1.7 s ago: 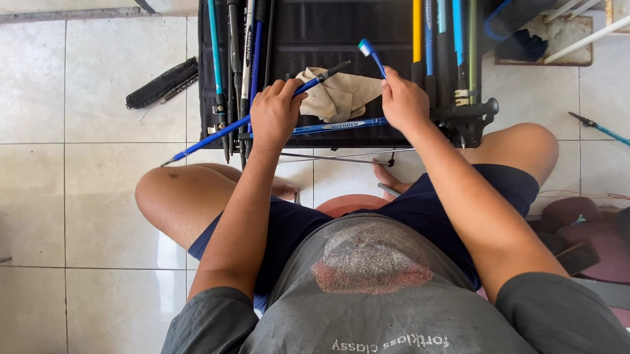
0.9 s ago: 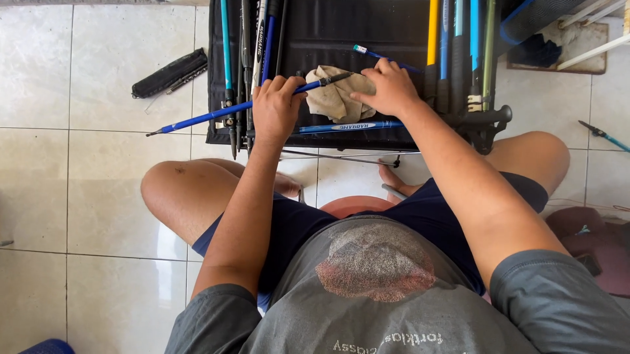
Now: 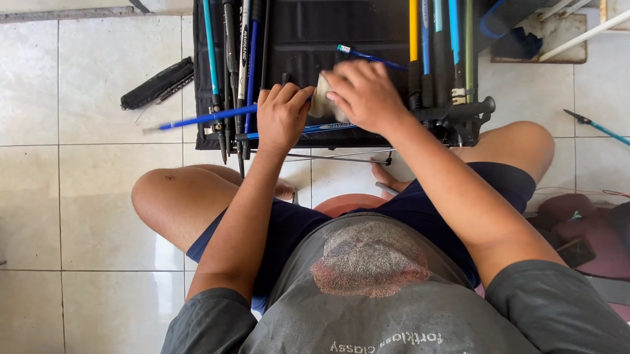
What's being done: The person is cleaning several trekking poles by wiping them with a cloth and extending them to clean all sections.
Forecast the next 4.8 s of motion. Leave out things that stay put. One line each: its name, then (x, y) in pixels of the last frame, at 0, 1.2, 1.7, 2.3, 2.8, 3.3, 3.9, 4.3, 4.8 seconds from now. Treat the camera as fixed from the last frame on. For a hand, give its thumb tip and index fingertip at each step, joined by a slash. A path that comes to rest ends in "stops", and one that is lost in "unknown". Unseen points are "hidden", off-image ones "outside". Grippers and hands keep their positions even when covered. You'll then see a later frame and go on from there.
dark blue lower pole section: (244, 110) (230, 111) (235, 104) (252, 100) (259, 111) (261, 115) (267, 114) (260, 115) (274, 112)
beige cloth: (330, 96) (332, 96) (360, 82) (340, 108) (361, 82) (343, 97) (337, 89) (342, 98) (358, 91)
left hand: (307, 95)/(311, 89) (307, 87)/(312, 88) (288, 78)/(288, 86) (311, 99)/(311, 92) (302, 97)/(299, 88) (322, 102)/(315, 94) (308, 100)/(304, 93) (311, 101)/(311, 100) (315, 98)/(305, 94)
right hand: (331, 95)/(323, 74) (344, 61)/(349, 76) (390, 48)/(382, 55) (334, 86)/(338, 90) (393, 44)/(385, 57) (346, 63)/(355, 78) (343, 78)/(345, 66) (358, 58)/(360, 77) (403, 46)/(395, 47)

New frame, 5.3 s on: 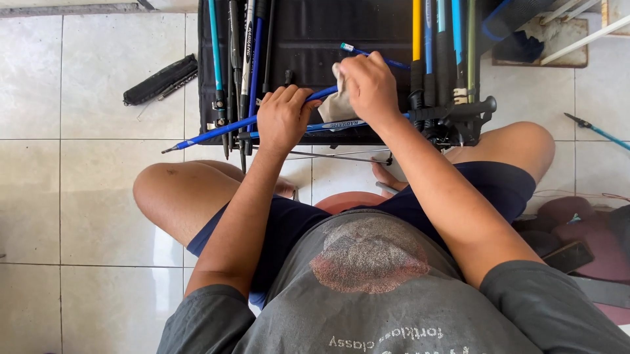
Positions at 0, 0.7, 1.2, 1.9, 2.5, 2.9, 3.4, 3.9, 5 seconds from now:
dark blue lower pole section: (271, 113) (260, 111) (280, 111) (272, 114) (270, 106) (236, 95) (252, 105) (308, 100) (347, 38)
beige cloth: (339, 98) (340, 100) (366, 87) (354, 90) (351, 97) (343, 84) (334, 91) stops
left hand: (321, 99)/(310, 94) (314, 95)/(310, 88) (316, 96)/(308, 89) (317, 101)/(316, 93) (306, 90)/(317, 83) (261, 73)/(261, 59) (289, 87)/(294, 73) (326, 101)/(324, 88) (330, 142)/(325, 123)
right hand: (350, 70)/(346, 77) (342, 74)/(345, 73) (411, 40)/(400, 59) (383, 41)/(374, 60) (378, 47)/(372, 61) (369, 43)/(366, 49) (382, 73)/(390, 62) (375, 89)/(374, 79) (378, 50)/(378, 23)

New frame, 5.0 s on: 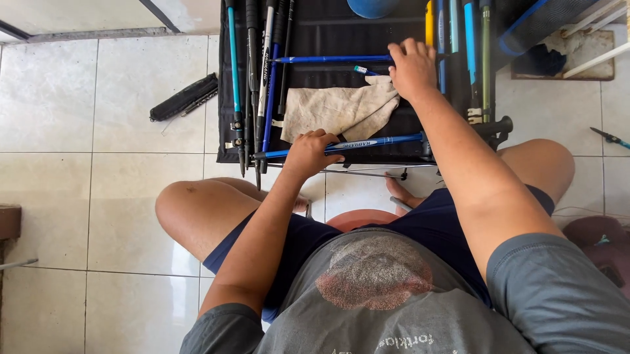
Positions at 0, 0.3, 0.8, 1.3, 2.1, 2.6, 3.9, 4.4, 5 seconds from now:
dark blue lower pole section: (359, 59) (362, 65) (362, 65) (362, 65) (362, 65) (362, 65) (367, 65) (355, 32) (231, 119)
blue trekking pole with gray handle: (386, 141) (386, 140) (391, 130) (404, 121) (451, 128) (430, 125) (460, 115) (460, 114) (451, 107)
left hand: (341, 159)/(336, 141) (335, 154)/(333, 141) (335, 142)/(328, 133) (331, 135)/(318, 128) (359, 141)/(341, 134) (342, 133)/(312, 134) (383, 76)/(386, 59) (397, 41)/(403, 28) (286, 102)/(272, 106)
right hand: (390, 69)/(390, 44) (389, 95)/(389, 83) (396, 137)/(409, 129) (400, 133)/(415, 118) (372, 142)/(398, 135) (393, 131)/(402, 123) (462, 120)/(476, 116) (454, 118)/(482, 121) (448, 109)/(475, 121)

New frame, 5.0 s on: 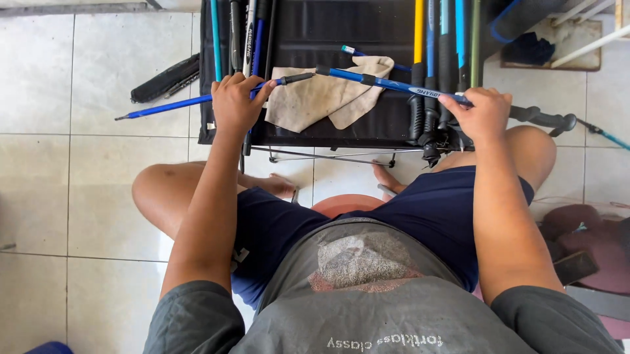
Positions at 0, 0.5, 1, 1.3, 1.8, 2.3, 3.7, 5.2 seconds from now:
dark blue lower pole section: (217, 96) (227, 94) (225, 88) (223, 98) (226, 101) (227, 109) (193, 116) (234, 98)
blue trekking pole with gray handle: (443, 96) (441, 107) (447, 108) (443, 109) (445, 112) (453, 106) (485, 100) (444, 109)
left hand: (275, 82)/(261, 87) (291, 92)/(277, 92) (291, 86)/(281, 93) (288, 90)/(280, 102) (295, 96)/(283, 107) (292, 104)/(284, 110) (270, 98)/(259, 100) (160, 92)/(169, 90)
right hand: (439, 98)/(466, 112) (440, 109)/(466, 118) (445, 109)/(474, 121) (441, 109)/(471, 120) (445, 109)/(481, 125) (448, 102)/(486, 116) (448, 100)/(485, 104) (410, 114)/(438, 113)

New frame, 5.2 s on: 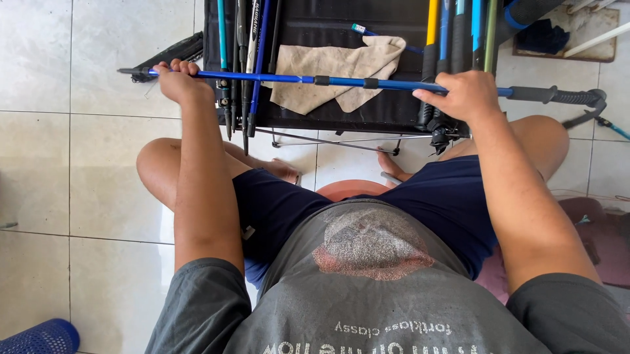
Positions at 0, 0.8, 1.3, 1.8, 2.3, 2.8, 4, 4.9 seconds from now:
dark blue lower pole section: (234, 76) (231, 70) (270, 46) (273, 83) (267, 91) (241, 93) hidden hidden
blue trekking pole with gray handle: (453, 88) (469, 86) (429, 77) (463, 84) (448, 81) (408, 80) (493, 48) (480, 48)
left hand: (157, 69)/(166, 67) (160, 58)/(170, 60) (251, 41)/(262, 45) (287, 88)/(282, 83) (281, 96)/(278, 89) (301, 99)/(284, 92) (314, 121)/(321, 104) (304, 101)/(306, 80)
right hand: (417, 94)/(445, 93) (424, 92)/(456, 92) (380, 77)/(407, 79) (411, 91)/(440, 90) (390, 92)/(421, 89) (382, 91)/(404, 83) (469, 58)/(488, 50) (438, 64)/(470, 38)

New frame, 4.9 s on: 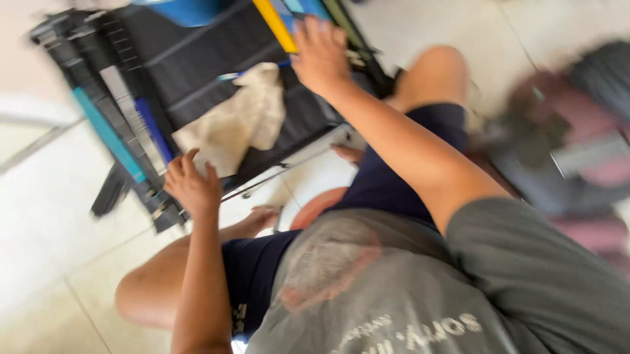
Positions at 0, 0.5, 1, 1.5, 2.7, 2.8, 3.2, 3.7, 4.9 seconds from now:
silver trekking pole: (122, 100) (122, 100) (106, 104) (106, 101) (259, 104) (258, 109) (255, 120) (266, 120) (262, 106)
left hand: (209, 166)/(196, 150) (182, 164)/(151, 157) (171, 174)/(154, 177) (169, 182)/(153, 180) (196, 166)/(182, 161) (190, 166)/(176, 161) (190, 159)/(176, 157) (205, 167)/(201, 174) (198, 163)/(185, 161)
right hand: (292, 57)/(297, 21) (280, 104)/(269, 81) (264, 148)/(255, 136) (266, 143)/(256, 134) (284, 84)/(290, 77) (284, 100)/(293, 89) (252, 133)/(279, 114) (259, 140)/(282, 122) (265, 113)/(283, 96)

